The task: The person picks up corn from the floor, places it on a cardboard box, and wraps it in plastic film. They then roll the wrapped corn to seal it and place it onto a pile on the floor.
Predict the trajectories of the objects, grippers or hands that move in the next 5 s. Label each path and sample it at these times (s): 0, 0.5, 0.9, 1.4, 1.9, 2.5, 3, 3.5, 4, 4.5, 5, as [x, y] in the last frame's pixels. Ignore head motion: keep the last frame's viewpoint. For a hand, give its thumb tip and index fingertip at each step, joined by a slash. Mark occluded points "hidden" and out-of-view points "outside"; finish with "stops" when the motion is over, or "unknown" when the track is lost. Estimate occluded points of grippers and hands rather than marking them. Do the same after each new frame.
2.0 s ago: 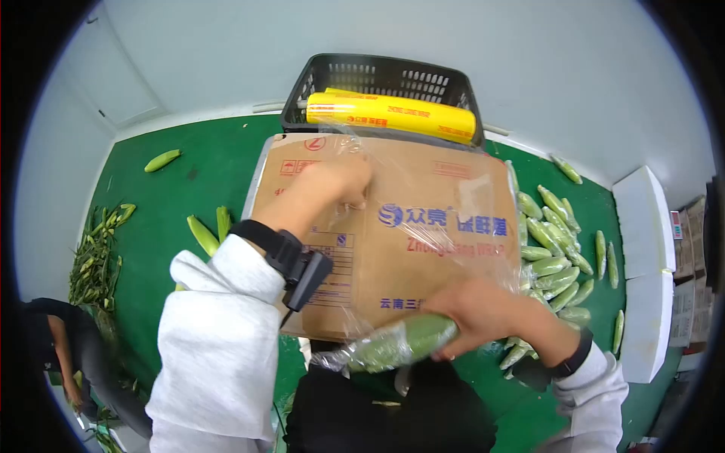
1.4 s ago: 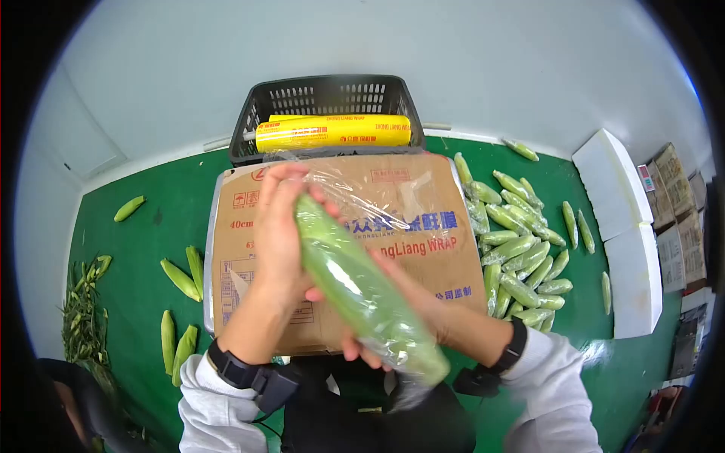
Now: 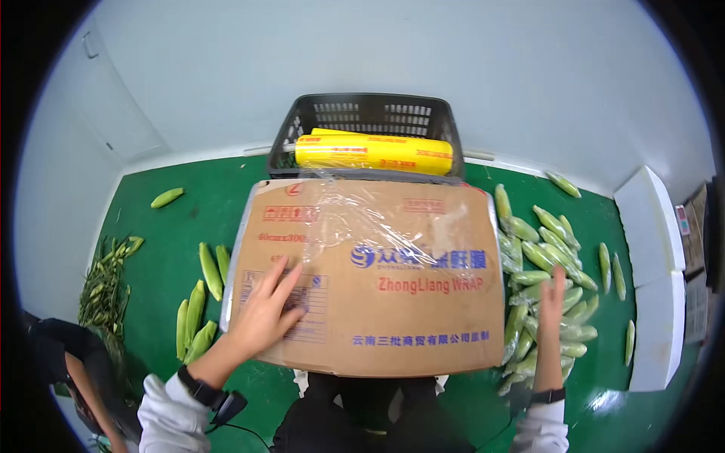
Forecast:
green ear of corn: [224, 264] [224, 264] [226, 269] [300, 299] [357, 305] [374, 330] [392, 400] [411, 325] [400, 335] [502, 318] [559, 251]
clear plastic film: [368, 217] [325, 284] [362, 281] [368, 277] [368, 250] [357, 254] [395, 247] [370, 215] stops
left hand: [300, 303]/[299, 267] [243, 345]/[244, 341] [237, 282]/[215, 275] [256, 332]/[260, 295] [300, 351]/[297, 322] [352, 316]/[343, 271] [337, 254]/[342, 228] [298, 286]/[325, 208] [337, 304]/[368, 339] [431, 350]/[432, 328] [299, 300]/[297, 264]
right hand: [536, 292]/[549, 273] [473, 345]/[475, 344] [454, 365]/[455, 364] [445, 366]/[447, 361] [371, 314]/[386, 288] [363, 332]/[375, 303] [408, 407]/[389, 370] [392, 311]/[339, 376] [442, 309]/[418, 266] [561, 292]/[552, 262] [496, 295]/[506, 262]

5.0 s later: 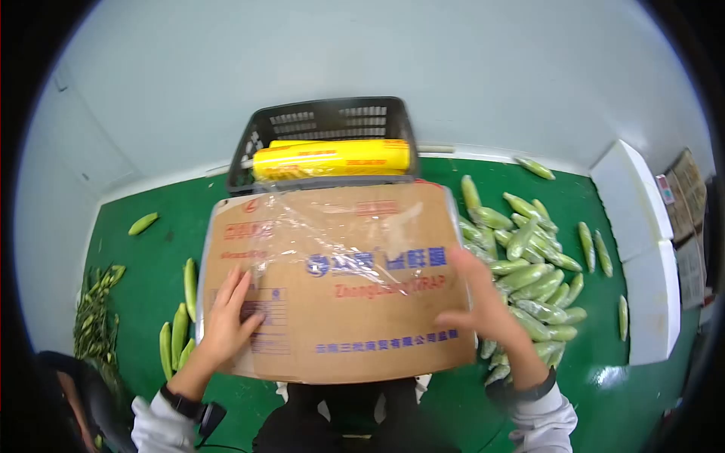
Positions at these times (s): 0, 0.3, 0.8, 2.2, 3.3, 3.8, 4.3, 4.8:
green ear of corn: [190, 288] [190, 288] [190, 288] [347, 306] [446, 328] [345, 304] [363, 286] hidden
clear plastic film: [340, 226] [333, 247] [344, 290] [314, 257] [331, 229] stops
left hand: [260, 313]/[253, 279] [228, 289]/[223, 284] [202, 317]/[186, 303] [240, 299]/[238, 293] [327, 295]/[332, 251] [271, 255]/[281, 264] [344, 343]/[367, 339] [294, 342]/[301, 310]
right hand: [457, 292]/[465, 257] [442, 289]/[442, 285] [433, 356]/[434, 357] [328, 303]/[341, 295] [405, 377]/[396, 349] [358, 366]/[360, 313] [547, 256]/[504, 210] [524, 253]/[534, 242]

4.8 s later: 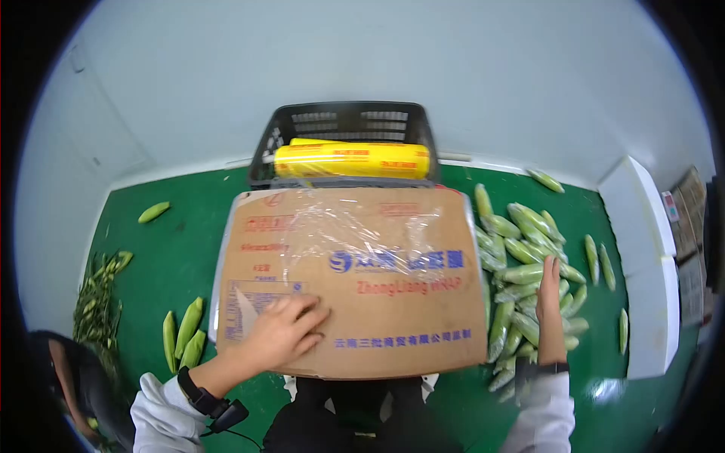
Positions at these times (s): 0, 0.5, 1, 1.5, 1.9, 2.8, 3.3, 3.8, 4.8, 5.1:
green ear of corn: [193, 350] [193, 350] [195, 349] [259, 324] [346, 316] [318, 274] [397, 380] [337, 309] [516, 298] hidden
clear plastic film: [357, 226] [318, 285] [347, 289] [344, 284] [346, 256] [346, 230] [359, 224] stops
left hand: [316, 335]/[326, 304] [243, 347]/[243, 344] [204, 371]/[190, 361] [240, 359]/[229, 314] [327, 338]/[330, 292] [318, 255]/[322, 214] [325, 247]/[329, 223] [277, 225]/[291, 229] [341, 355]/[349, 321] [282, 295]/[278, 259]
right hand: [535, 261]/[544, 251] [449, 336]/[448, 335] [428, 372]/[429, 372] [420, 377]/[422, 372] [366, 326]/[371, 299] [340, 299]/[334, 264] [414, 401]/[412, 366] [368, 350]/[352, 318] [528, 262]/[522, 264] [465, 268]/[469, 240]

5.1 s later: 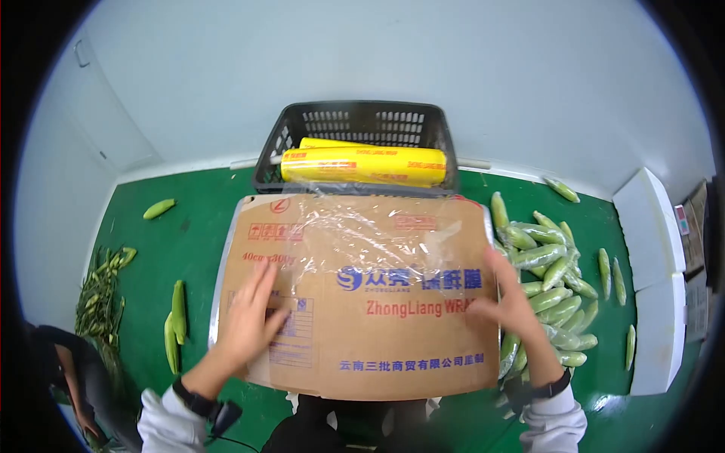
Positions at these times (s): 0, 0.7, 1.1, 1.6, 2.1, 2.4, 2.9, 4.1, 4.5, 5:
green ear of corn: [153, 343] [153, 343] [160, 317] [353, 391] [315, 337] [317, 373] [293, 366] [477, 391] [540, 317] hidden
clear plastic film: [368, 232] [331, 299] [328, 302] [335, 288] [346, 269] [343, 273] [366, 266] [375, 242] [375, 242] [361, 250]
left hand: [285, 313]/[281, 275] [217, 357]/[197, 338] [203, 349]/[187, 332] [352, 371]/[377, 333] [293, 314]/[291, 303] [334, 376]/[326, 327] [310, 274]/[318, 225] [344, 391]/[365, 375] [355, 397]/[364, 378] [276, 278]/[273, 266]
right hand: [482, 289]/[489, 260] [454, 378]/[455, 380] [441, 382]/[442, 383] [422, 382]/[432, 364] [374, 325]/[388, 300] [356, 345]/[374, 327] [342, 376]/[351, 341] [631, 310]/[580, 258] [574, 285]/[551, 284] [447, 289]/[447, 283]

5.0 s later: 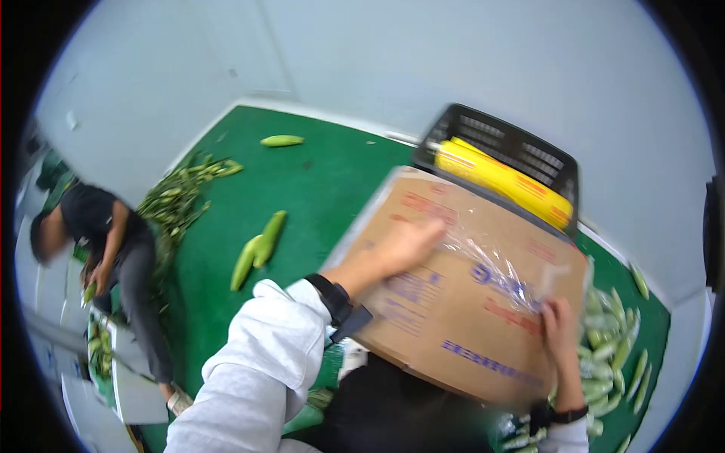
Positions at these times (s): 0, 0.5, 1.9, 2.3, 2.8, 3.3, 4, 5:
green ear of corn: [270, 238] [270, 238] [281, 235] [261, 249] [267, 370] stops
green ear of corn: hidden hidden [245, 246] [242, 246] [338, 263] [322, 286] [293, 285] [463, 316]
clear plastic film: [493, 255] [468, 302] [484, 306] [487, 305] [484, 306] [467, 299] [463, 292] [486, 268]
left hand: [426, 246]/[430, 235] [295, 329]/[295, 310] [281, 245]/[273, 252] [271, 274]/[262, 272] [326, 309]/[328, 283] [322, 331]/[323, 308] [289, 334]/[280, 295] [450, 291]/[452, 274]
right hand: [548, 313]/[549, 308] [510, 388]/[509, 391] [513, 387]/[515, 389] [516, 386]/[518, 387] [515, 388]/[516, 389] [511, 387]/[512, 388] [500, 398]/[503, 395] [489, 313]/[501, 308]

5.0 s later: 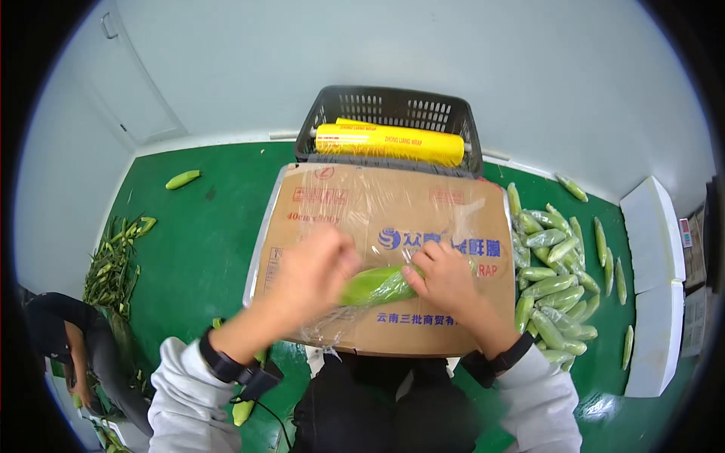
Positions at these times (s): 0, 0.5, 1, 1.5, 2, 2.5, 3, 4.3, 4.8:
green ear of corn: [285, 279] [285, 279] [285, 279] [285, 279] [285, 279] [285, 279] [285, 279] [285, 279] [261, 331]
green ear of corn: [383, 285] [376, 284] [395, 281] [365, 301] [412, 309] [417, 307] [488, 293] hidden hidden
clear plastic film: [391, 232] [394, 219] [392, 221] [399, 222] [407, 206] [407, 206] [407, 206] [359, 254] [376, 270]
left hand: [345, 270]/[339, 254] [336, 260]/[342, 255] [368, 263]/[362, 226] [347, 222]/[358, 192] [376, 215]/[388, 184] [346, 267]/[360, 289] [428, 337]/[433, 299] [235, 284]/[239, 286] [265, 345]/[243, 331]
right hand: [407, 274]/[418, 265] [404, 273]/[414, 267] [380, 305]/[382, 278] [383, 321]/[381, 286] [441, 280]/[374, 328] [458, 298]/[462, 279] [570, 251]/[532, 234] [503, 309]/[505, 308] [465, 342]/[467, 342]

